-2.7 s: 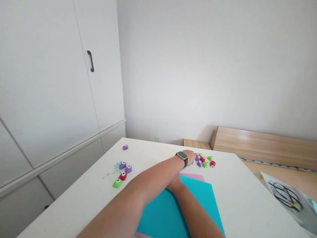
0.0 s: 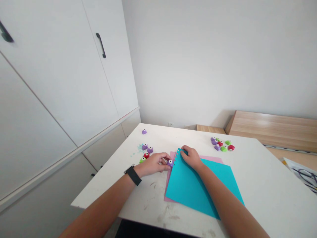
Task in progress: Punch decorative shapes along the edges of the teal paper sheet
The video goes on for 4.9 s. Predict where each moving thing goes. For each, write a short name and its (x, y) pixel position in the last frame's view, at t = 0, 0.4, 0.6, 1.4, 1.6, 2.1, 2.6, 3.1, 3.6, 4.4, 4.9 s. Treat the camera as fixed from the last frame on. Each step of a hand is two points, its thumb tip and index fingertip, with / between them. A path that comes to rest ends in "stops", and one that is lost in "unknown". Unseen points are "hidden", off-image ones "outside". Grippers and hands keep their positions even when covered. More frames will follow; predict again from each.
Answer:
purple one-eyed craft punch: (170, 163) (170, 164) (170, 164) (175, 168) stops
left hand: (171, 169)/(171, 162) (171, 170)/(172, 163) (171, 170)/(172, 163) (175, 168)/(175, 165) (176, 169)/(175, 165) (180, 171)/(177, 168) (178, 172)/(177, 166) (178, 171)/(178, 166) (178, 170)/(178, 166) (180, 171)/(178, 168) (182, 171)/(178, 170)

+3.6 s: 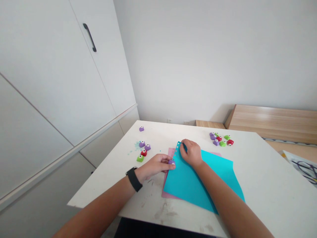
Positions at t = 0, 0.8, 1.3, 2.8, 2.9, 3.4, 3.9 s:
teal paper sheet: (201, 178) (201, 179) (201, 178) (196, 178) (199, 174) (197, 172) (199, 170)
purple one-eyed craft punch: (172, 163) (172, 163) (172, 163) (142, 138) (141, 139) (136, 139) hidden
left hand: (175, 167)/(175, 163) (176, 168)/(175, 164) (178, 168)/(175, 167) (140, 133)/(145, 139) (138, 133)/(143, 139) (137, 135)/(136, 141) (136, 139)/(133, 142)
right hand: (182, 145)/(181, 144) (182, 145)/(181, 144) (182, 145)/(181, 145) (178, 146)/(177, 148) (176, 146)/(175, 147) (172, 147)/(172, 148) (173, 148)/(172, 149)

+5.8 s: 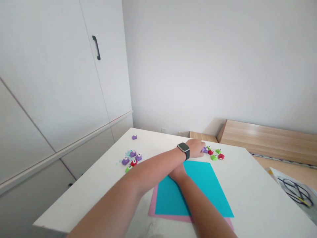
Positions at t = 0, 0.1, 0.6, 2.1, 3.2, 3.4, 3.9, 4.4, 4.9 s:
teal paper sheet: (189, 186) (189, 186) (189, 186) (189, 186) (189, 186) (189, 186) (191, 186) (191, 186) (194, 177)
purple one-eyed craft punch: hidden (192, 144) (153, 177) (156, 178) (156, 179) (158, 179) (160, 180) (164, 183) (165, 178)
left hand: (203, 153)/(203, 149) (193, 148)/(193, 145) (159, 182)/(152, 179) (157, 187)/(156, 178) (158, 187)/(157, 178) (158, 187)/(158, 178) (161, 189)/(160, 179) (164, 183)/(161, 177) (168, 181)/(165, 175)
right hand: (167, 162)/(165, 159) (167, 162)/(165, 160) (166, 161)/(165, 161) (168, 160)/(166, 160) (167, 160)/(166, 160) (167, 160)/(166, 160) (167, 160)/(167, 161) (168, 159)/(167, 160) (175, 153)/(173, 153)

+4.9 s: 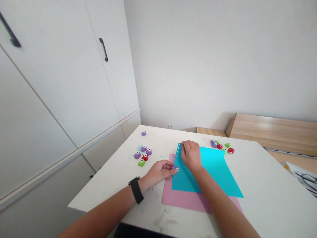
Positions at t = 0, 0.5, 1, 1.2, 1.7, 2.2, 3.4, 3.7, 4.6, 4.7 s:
teal paper sheet: (204, 169) (203, 170) (203, 177) (202, 176) (201, 173) (201, 174) (202, 171) stops
purple one-eyed craft punch: (175, 169) (174, 167) (171, 165) stops
right hand: (184, 146)/(182, 146) (182, 147)/(180, 146) (184, 144)/(182, 144) (185, 144)/(183, 145) (185, 144)/(183, 145) (185, 144)/(183, 145) (184, 144)/(182, 145) (184, 144)/(181, 145) (183, 144)/(181, 143) (186, 145)/(186, 139)

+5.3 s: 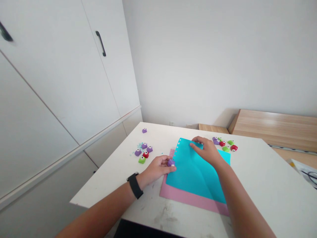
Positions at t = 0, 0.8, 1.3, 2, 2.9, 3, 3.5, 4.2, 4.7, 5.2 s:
teal paper sheet: (202, 171) (202, 182) (204, 182) (206, 183) (202, 183) stops
purple one-eyed craft punch: (171, 163) (171, 166) (171, 165) (171, 164) (164, 155) (161, 149) (139, 143) (138, 145) stops
green one-eyed craft punch: (226, 149) (226, 149) (226, 149) (226, 149) (226, 149) (226, 149) (226, 149) (226, 149) (226, 149) (211, 146)
left hand: (177, 170)/(176, 162) (176, 173)/(176, 167) (177, 172)/(176, 167) (177, 170)/(176, 168) (169, 157)/(169, 155) (165, 152)/(165, 150) (141, 139)/(140, 142) (152, 131)/(151, 130) unknown
right hand: (192, 144)/(192, 142) (187, 147)/(185, 147) (186, 146)/(184, 147) (185, 146)/(183, 147) (187, 147)/(186, 148) (187, 147)/(185, 149) (186, 149)/(185, 151) (185, 151)/(184, 153) unknown

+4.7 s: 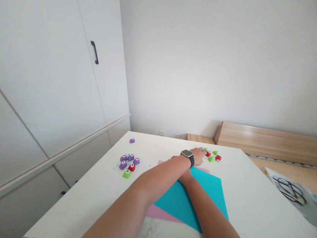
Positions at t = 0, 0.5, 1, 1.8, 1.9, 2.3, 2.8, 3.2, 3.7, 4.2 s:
green one-eyed craft punch: (211, 159) (198, 157) (184, 154) (157, 173) (157, 175) (157, 178) stops

